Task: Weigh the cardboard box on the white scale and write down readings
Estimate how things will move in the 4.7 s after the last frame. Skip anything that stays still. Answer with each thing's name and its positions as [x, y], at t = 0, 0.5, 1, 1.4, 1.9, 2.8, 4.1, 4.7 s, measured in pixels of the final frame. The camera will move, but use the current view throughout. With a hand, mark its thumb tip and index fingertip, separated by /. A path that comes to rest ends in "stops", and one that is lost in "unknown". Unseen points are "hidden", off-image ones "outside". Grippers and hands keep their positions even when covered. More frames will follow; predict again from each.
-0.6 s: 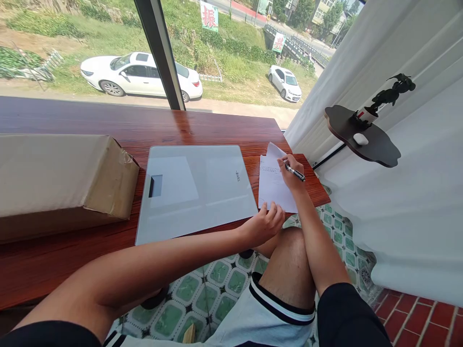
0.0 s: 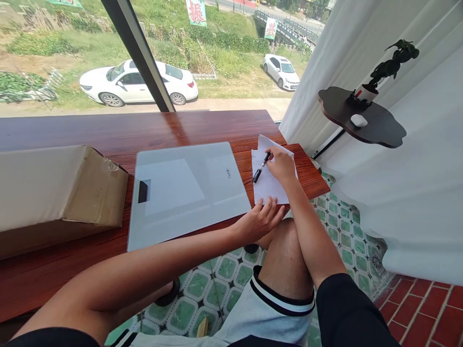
left hand: [275, 219]/[283, 207] [271, 218]/[281, 207] [275, 224]/[275, 218] [272, 233]/[266, 233] [235, 245]/[228, 246] [124, 226]/[119, 243] outside outside
right hand: [272, 160]/[265, 154] [263, 157]/[264, 154] [253, 147]/[253, 155] [241, 145]/[242, 160] [234, 154]/[238, 169] [234, 160]/[238, 170] [79, 218]/[75, 191] [61, 238]/[46, 197]

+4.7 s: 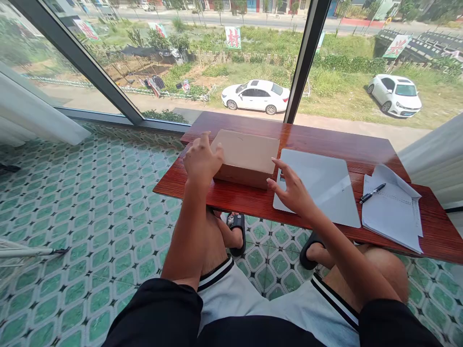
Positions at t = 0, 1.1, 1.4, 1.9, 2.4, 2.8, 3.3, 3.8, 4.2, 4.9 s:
brown cardboard box: [245, 158] [245, 158] [246, 156] [249, 150] [263, 144] [279, 146] [310, 155] [331, 162] [337, 166] [333, 169]
left hand: [219, 146]/[210, 133] [222, 146]/[213, 143] [221, 145]/[213, 141] [225, 143]/[211, 126] [237, 142]/[229, 123] [251, 146]/[248, 128] [278, 153]/[274, 136] [295, 163]/[295, 143] [303, 175]/[307, 152] [305, 177]/[307, 155]
right hand: [269, 181]/[270, 159] [270, 180]/[268, 161] [272, 179]/[270, 161] [276, 177]/[277, 157] [305, 164]/[299, 148] [329, 159]/[319, 152] [372, 158]/[350, 160] [402, 165]/[372, 167] [405, 171]/[376, 171] [387, 176]/[375, 176]

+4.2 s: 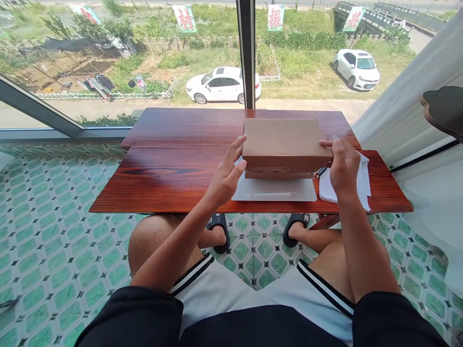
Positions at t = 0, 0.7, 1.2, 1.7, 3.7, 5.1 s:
right hand: [339, 139]/[320, 145] [326, 148]/[319, 150] [326, 147]/[324, 147] [336, 137]/[337, 139] [225, 178]/[226, 185] [256, 208]/[266, 207]

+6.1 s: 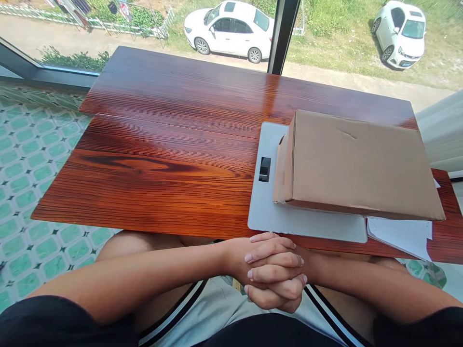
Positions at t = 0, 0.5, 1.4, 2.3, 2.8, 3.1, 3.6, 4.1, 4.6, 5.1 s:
left hand: [255, 245]/[269, 255] [257, 231]/[260, 243] [252, 234]/[253, 241] [255, 233]/[253, 240] [250, 236]/[256, 243] [251, 235]/[260, 244] [252, 234]/[255, 242] [255, 233]/[254, 242] [253, 236]/[251, 243] [253, 236]/[244, 248]
right hand: [282, 244]/[302, 262] [292, 246]/[305, 262] [300, 245]/[304, 252] [298, 243]/[303, 250] [289, 243]/[298, 252] [290, 245]/[302, 257] [291, 245]/[300, 256] [289, 245]/[303, 260] [291, 245]/[305, 255] [293, 246]/[306, 256]

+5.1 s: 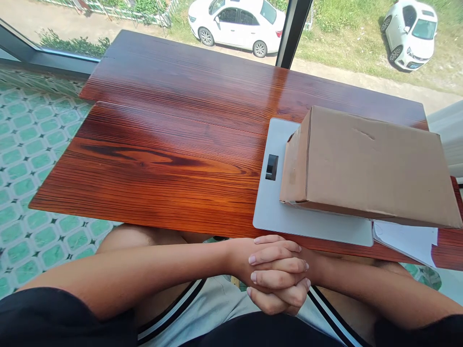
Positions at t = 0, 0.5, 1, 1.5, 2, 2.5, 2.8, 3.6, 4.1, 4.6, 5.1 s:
left hand: [258, 235]/[247, 246] [256, 239]/[252, 249] [256, 240]/[253, 249] [258, 239]/[251, 247] [256, 238]/[249, 246] [260, 234]/[267, 237] [262, 233]/[266, 236] [265, 235]/[272, 256] [257, 242]/[259, 253] [255, 245]/[255, 258] [256, 244]/[263, 255]
right hand: [299, 247]/[313, 258] [299, 248]/[309, 260] [299, 250]/[305, 260] [298, 249]/[304, 262] [296, 250]/[306, 260] [298, 251]/[304, 263] [297, 249]/[306, 265] [295, 248]/[305, 261] [295, 254]/[307, 272] [297, 260]/[307, 277] [298, 259]/[306, 274]

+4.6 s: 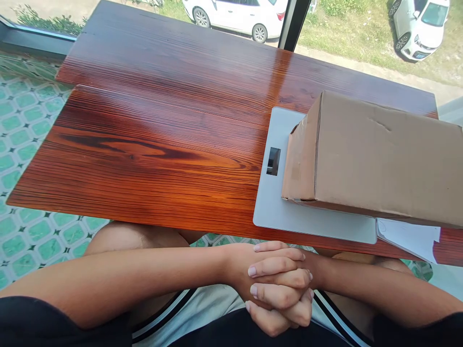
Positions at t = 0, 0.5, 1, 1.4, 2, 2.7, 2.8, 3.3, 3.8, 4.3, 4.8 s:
left hand: [255, 244]/[255, 256] [256, 243]/[263, 253] [255, 247]/[258, 255] [258, 243]/[264, 258] [265, 237]/[270, 251] [259, 242]/[273, 243] [260, 241]/[271, 243] [248, 248]/[256, 250] [261, 239]/[263, 250] [265, 237]/[275, 248] [258, 238]/[267, 249]
right hand: [298, 258]/[309, 275] [300, 258]/[308, 274] [300, 261]/[309, 272] [300, 259]/[309, 271] [298, 257]/[307, 269] [303, 262]/[307, 268] [304, 264]/[304, 262] [301, 259]/[303, 262] [297, 257]/[308, 272] [300, 257]/[298, 260] [300, 258]/[297, 263]

